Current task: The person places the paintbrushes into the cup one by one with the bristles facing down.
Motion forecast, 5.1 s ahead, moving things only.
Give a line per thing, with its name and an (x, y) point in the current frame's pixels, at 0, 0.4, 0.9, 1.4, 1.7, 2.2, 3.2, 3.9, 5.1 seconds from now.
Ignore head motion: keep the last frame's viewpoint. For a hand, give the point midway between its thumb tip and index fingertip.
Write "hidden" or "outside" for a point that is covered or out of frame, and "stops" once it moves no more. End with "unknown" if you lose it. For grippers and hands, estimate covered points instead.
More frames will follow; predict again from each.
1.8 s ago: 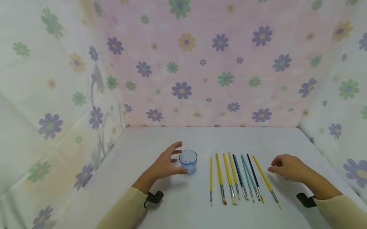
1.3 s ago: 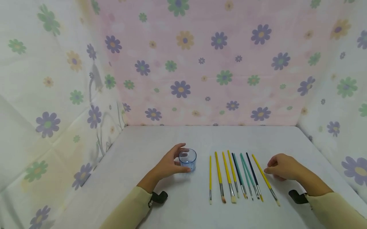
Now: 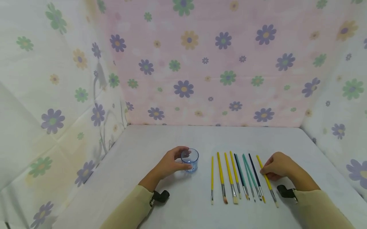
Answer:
yellow paintbrush: (267, 181) (264, 174) (254, 163) (239, 147) (229, 138) (219, 134) (197, 145) (198, 148) (202, 147)
right hand: (260, 171) (257, 163) (247, 151) (235, 138) (225, 133) (216, 129) (195, 141) (194, 145) (234, 151)

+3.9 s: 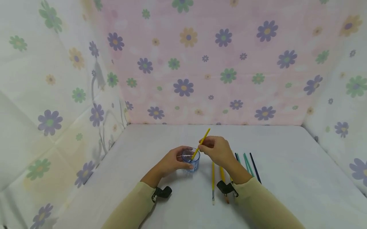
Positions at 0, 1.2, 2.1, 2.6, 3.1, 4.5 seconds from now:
right hand: (195, 145) (235, 151) (254, 153) (259, 159) (253, 165) (254, 159)

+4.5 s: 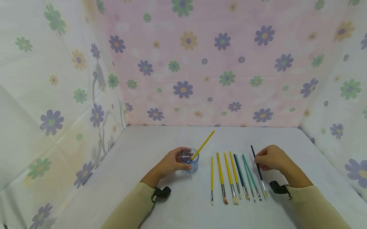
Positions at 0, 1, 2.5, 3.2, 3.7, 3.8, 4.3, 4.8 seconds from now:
dark navy paintbrush: (259, 172) (252, 148) (224, 133) (214, 138) (209, 142) (208, 143) (202, 149) (201, 151)
right hand: (252, 160) (247, 137) (223, 130) (214, 134) (209, 137) (208, 139) (203, 144) (200, 148)

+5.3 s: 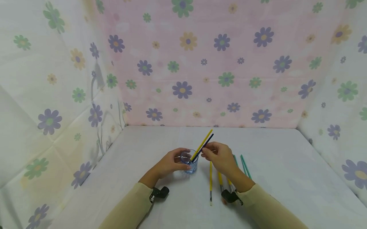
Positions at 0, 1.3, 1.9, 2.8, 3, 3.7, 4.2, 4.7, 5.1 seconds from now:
teal paintbrush: (246, 167) (246, 167) (246, 167) (246, 167) (246, 167) (252, 176) (253, 176) (254, 174) (253, 171)
right hand: (199, 149) (215, 141) (229, 143) (243, 159) (243, 162) (247, 165) (248, 168) (250, 165) (250, 162)

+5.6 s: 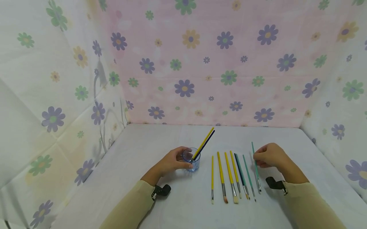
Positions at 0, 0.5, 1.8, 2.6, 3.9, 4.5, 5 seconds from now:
teal paintbrush: (256, 167) (255, 163) (244, 141) (227, 133) (200, 150) (199, 147) (199, 147)
right hand: (252, 157) (250, 153) (240, 133) (225, 130) (199, 146) (199, 146) (208, 146)

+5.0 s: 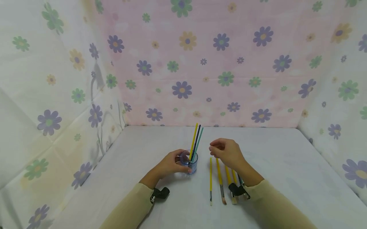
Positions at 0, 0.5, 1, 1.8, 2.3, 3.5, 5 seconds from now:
thin teal paintbrush: (246, 175) (246, 175) (246, 175) (246, 175) (248, 179) (251, 177) (237, 149)
right hand: (206, 147) (224, 151) (238, 151) (244, 162) (241, 168) (244, 168) (231, 140)

